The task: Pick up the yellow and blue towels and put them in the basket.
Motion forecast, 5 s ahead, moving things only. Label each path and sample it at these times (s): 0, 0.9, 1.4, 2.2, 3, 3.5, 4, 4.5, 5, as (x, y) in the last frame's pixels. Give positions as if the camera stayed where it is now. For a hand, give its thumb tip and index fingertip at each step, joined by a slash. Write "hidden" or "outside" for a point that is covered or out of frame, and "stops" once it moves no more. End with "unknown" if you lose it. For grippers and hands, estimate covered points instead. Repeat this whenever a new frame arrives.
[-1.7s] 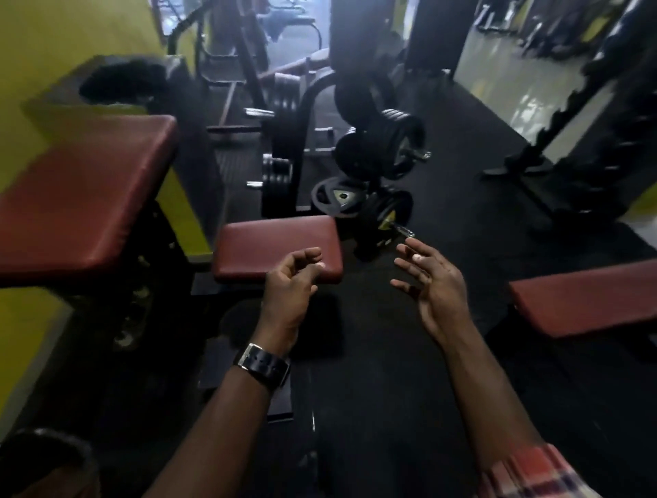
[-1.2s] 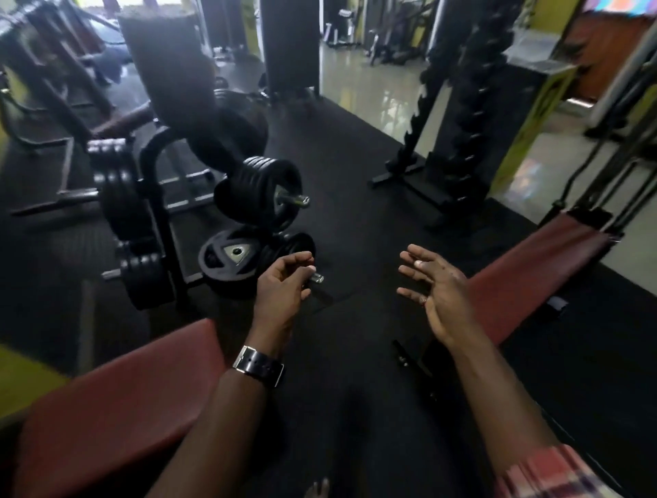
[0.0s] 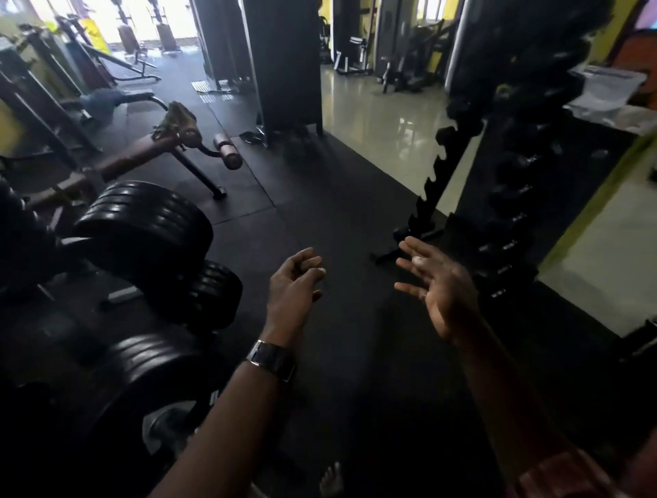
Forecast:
yellow towel with purple and white stripes: (176, 120) (176, 120) (176, 120) (176, 120) (172, 115) (173, 121) (188, 83) (210, 89) (188, 79)
left hand: (320, 270)/(317, 248) (281, 120)/(276, 111) (257, 97)/(252, 92) (224, 75)/(221, 72) (187, 90)/(184, 94) (190, 93)/(189, 97) (202, 46)/(201, 47) (188, 52)/(188, 52) (185, 62)/(184, 60)
right hand: (417, 258)/(408, 237) (321, 108)/(316, 100) (292, 93)/(288, 87) (251, 70)/(248, 68) (212, 73)/(208, 73) (218, 74)/(214, 74) (211, 67)/(207, 65) (200, 61)/(196, 58) (181, 44)/(180, 43)

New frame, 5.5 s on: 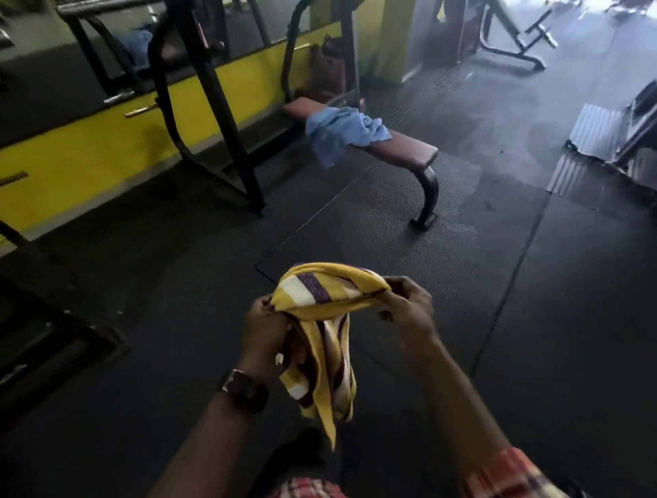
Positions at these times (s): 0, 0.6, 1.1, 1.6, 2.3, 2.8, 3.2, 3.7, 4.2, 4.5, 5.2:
yellow towel with purple and white stripes: (320, 329) (314, 137) (313, 90) (312, 66) (316, 54) (318, 64) (300, 64) (261, 87) (203, 155) (182, 191) outside
light blue towel: (342, 131) (342, 131) (342, 131) (342, 131) (342, 131) (351, 128) (325, 124) (249, 138) (179, 217) (132, 280) outside
left hand: (289, 311)/(291, 304) (316, 125)/(318, 133) (312, 93)/(304, 91) (308, 71)/(307, 73) (311, 71)/(310, 69) (306, 78)/(291, 71) (286, 81)/(276, 74) (238, 103)/(228, 102) (195, 192)/(170, 199) (189, 239)/(179, 276) outside
right hand: (377, 291)/(375, 283) (364, 124)/(364, 126) (353, 84)/(352, 83) (346, 75)/(345, 77) (350, 92)/(350, 95) (349, 95)/(348, 95) (314, 74)/(314, 85) (245, 70)/(240, 84) (149, 147)/(151, 146) (91, 208)/(86, 199) outside

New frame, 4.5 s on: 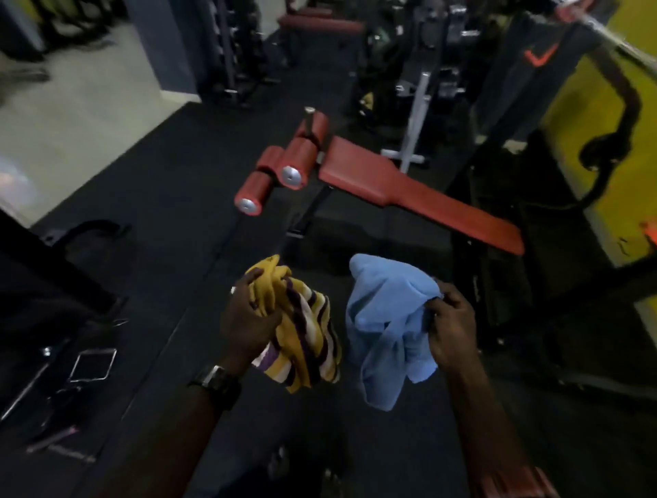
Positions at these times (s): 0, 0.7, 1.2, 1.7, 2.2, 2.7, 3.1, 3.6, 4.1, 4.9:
yellow towel with purple and white stripes: (295, 323) (165, 176) (152, 104) (143, 67) (169, 28) (200, 6) outside outside outside outside
light blue towel: (390, 323) (247, 192) (212, 139) (202, 107) (217, 72) (241, 46) (256, 28) (281, 22) (309, 9) (346, 3)
left hand: (286, 314)/(263, 274) (163, 163)/(159, 152) (148, 91)/(140, 83) (140, 53)/(138, 53) (175, 21)/(170, 21) outside outside outside outside outside
right hand: (425, 301)/(419, 290) (250, 128)/(242, 117) (204, 76)/(205, 68) (191, 47)/(192, 40) (209, 24)/(209, 17) (235, 2)/outside outside outside outside outside

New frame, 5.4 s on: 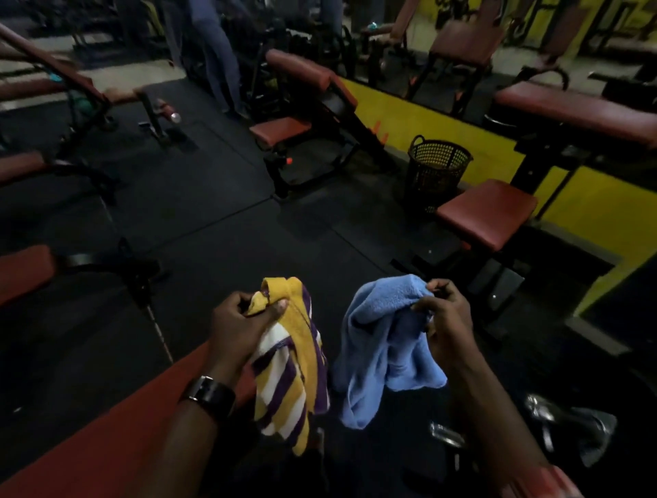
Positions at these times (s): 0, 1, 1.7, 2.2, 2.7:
yellow towel with purple and white stripes: (288, 357) (347, 143) (381, 95) (418, 84) (441, 93)
light blue towel: (388, 344) (391, 144) (408, 99) (440, 84) (459, 81)
left hand: (286, 305)/(269, 309) (349, 124)/(339, 119) (387, 76)/(383, 79) (416, 71)/(419, 72) (445, 87)/(446, 88)
right hand: (414, 309)/(426, 291) (406, 132)/(414, 121) (427, 92)/(435, 83) (454, 80)/(462, 72) (469, 78)/(478, 74)

